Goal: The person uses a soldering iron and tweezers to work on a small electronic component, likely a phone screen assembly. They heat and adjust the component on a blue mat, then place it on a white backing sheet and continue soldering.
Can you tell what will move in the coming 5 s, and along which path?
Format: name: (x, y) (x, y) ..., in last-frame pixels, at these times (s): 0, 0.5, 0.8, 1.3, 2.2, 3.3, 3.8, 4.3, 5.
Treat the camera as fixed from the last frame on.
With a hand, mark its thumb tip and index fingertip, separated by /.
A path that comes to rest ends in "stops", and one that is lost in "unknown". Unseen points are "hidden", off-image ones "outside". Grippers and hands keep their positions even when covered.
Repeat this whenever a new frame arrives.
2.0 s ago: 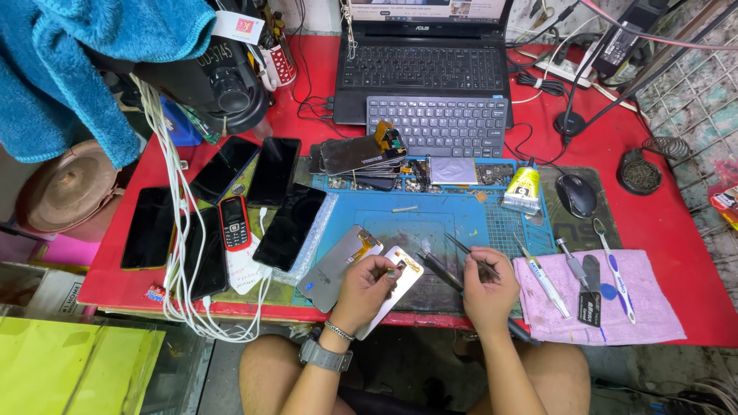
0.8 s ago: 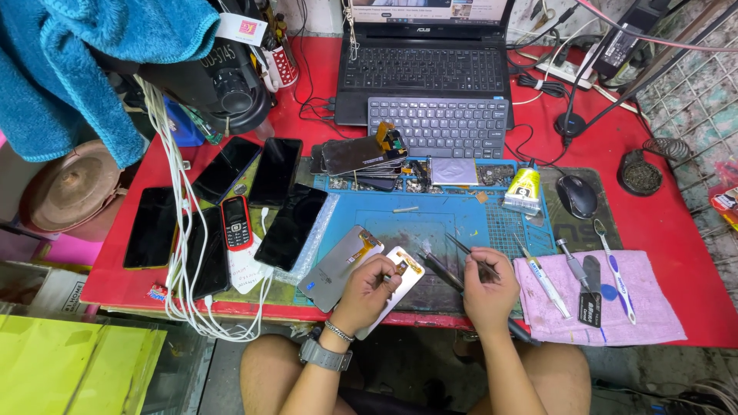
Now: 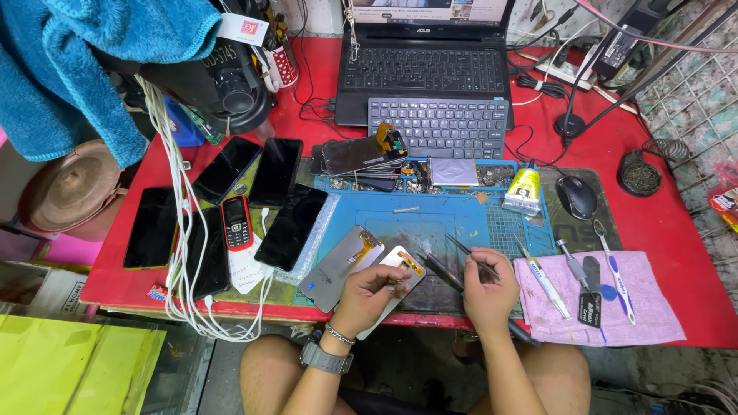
metal tweezers: (470, 254) (471, 254) (471, 254) (471, 255) (471, 254) (468, 254) (461, 260) (460, 259) (457, 265)
left hand: (409, 286)/(404, 279) (400, 285)/(395, 287) (394, 274)/(384, 291) (406, 279)/(393, 286) (406, 278)/(407, 269) (397, 262)/(396, 259) (401, 263)/(400, 258) (408, 268)/(411, 260) (410, 267)/(412, 261)
right hand: (470, 258)/(471, 258) (469, 259)/(471, 258) (469, 259)/(471, 259) (470, 259)/(471, 258) (469, 258)/(471, 257) (465, 258)/(469, 250) (458, 263)/(466, 259) (459, 264)/(464, 258) (452, 266)/(457, 262)

